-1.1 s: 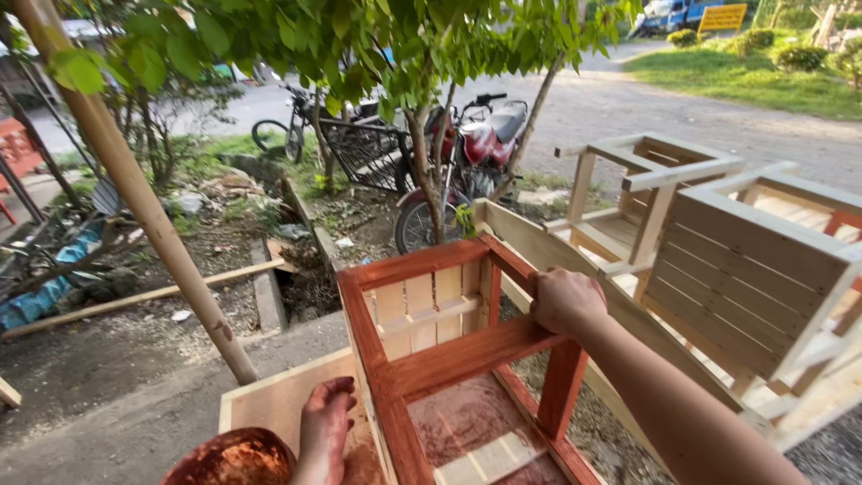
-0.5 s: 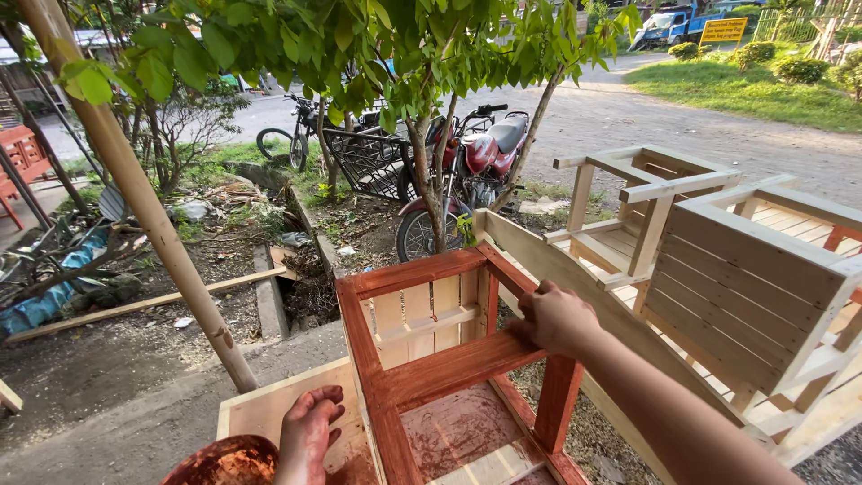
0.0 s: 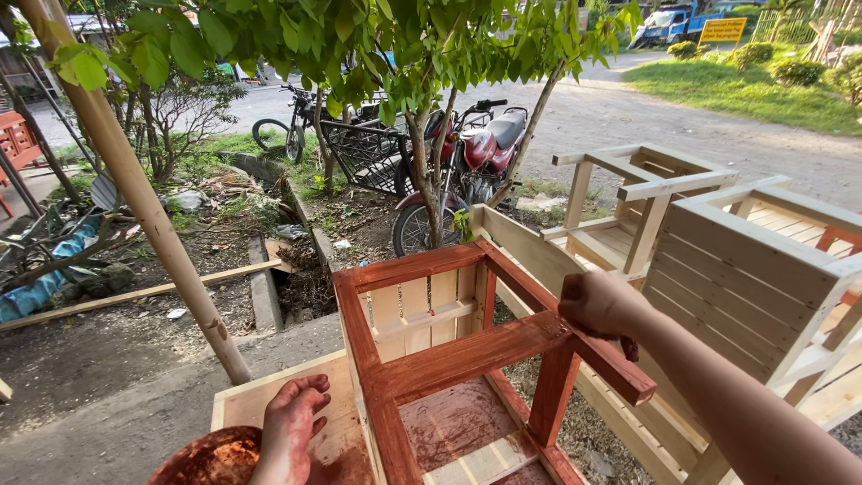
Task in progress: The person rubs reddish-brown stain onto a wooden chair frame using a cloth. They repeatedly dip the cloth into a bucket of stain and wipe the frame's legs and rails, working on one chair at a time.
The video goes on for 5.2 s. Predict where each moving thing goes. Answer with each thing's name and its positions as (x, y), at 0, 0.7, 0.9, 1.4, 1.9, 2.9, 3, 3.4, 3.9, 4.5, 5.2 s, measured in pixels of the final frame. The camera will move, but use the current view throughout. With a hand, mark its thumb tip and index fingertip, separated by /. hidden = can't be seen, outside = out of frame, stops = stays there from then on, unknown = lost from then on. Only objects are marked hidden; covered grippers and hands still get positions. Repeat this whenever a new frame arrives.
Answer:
stain-soaked cloth: (572, 296) (532, 283) (554, 276) (522, 308) (360, 357) (548, 308) (547, 305) (552, 279) (525, 305) (360, 358) (330, 342)
left hand: (324, 393)/(325, 383) (317, 392)/(319, 382) (318, 398)/(319, 386) (308, 395)/(313, 383) (288, 398)/(295, 384) (313, 385)/(313, 374) (312, 386)/(312, 376) (295, 393)/(297, 383) (295, 399)/(295, 390) (242, 423)/(246, 407) (214, 434)/(216, 420)
right hand: (562, 305)/(572, 309) (519, 285)/(527, 287) (544, 243)/(543, 249) (514, 312)/(524, 294) (356, 375)/(365, 353) (539, 314)/(544, 296) (542, 312)/(545, 293) (537, 277)/(549, 265) (516, 311)/(526, 299) (356, 365)/(366, 352) (305, 357)/(316, 352)

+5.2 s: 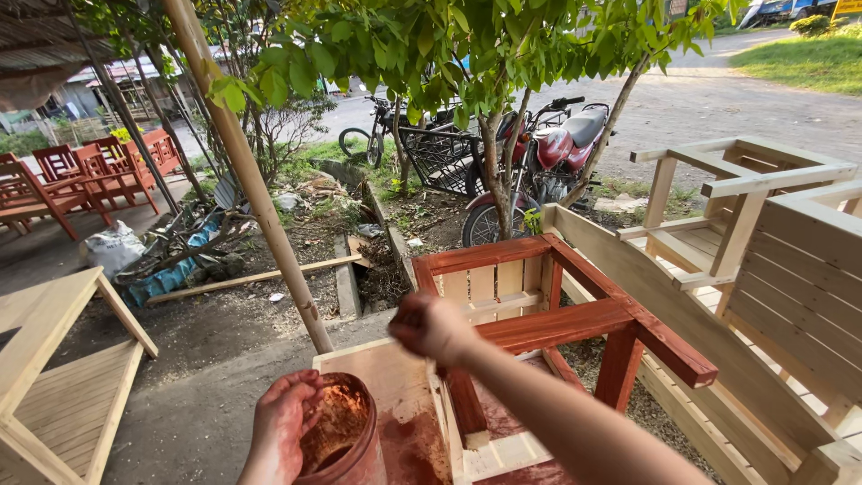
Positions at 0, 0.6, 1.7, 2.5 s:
stain-soaked cloth: (408, 321) (582, 225) (589, 285) (630, 307)
left hand: (313, 390)/(315, 379) (374, 332)/(376, 325) (377, 335)/(379, 327) (395, 325)/(397, 316)
right hand: (387, 332)/(396, 329) (569, 218)/(571, 222) (583, 295)/(588, 283) (619, 323)/(625, 306)

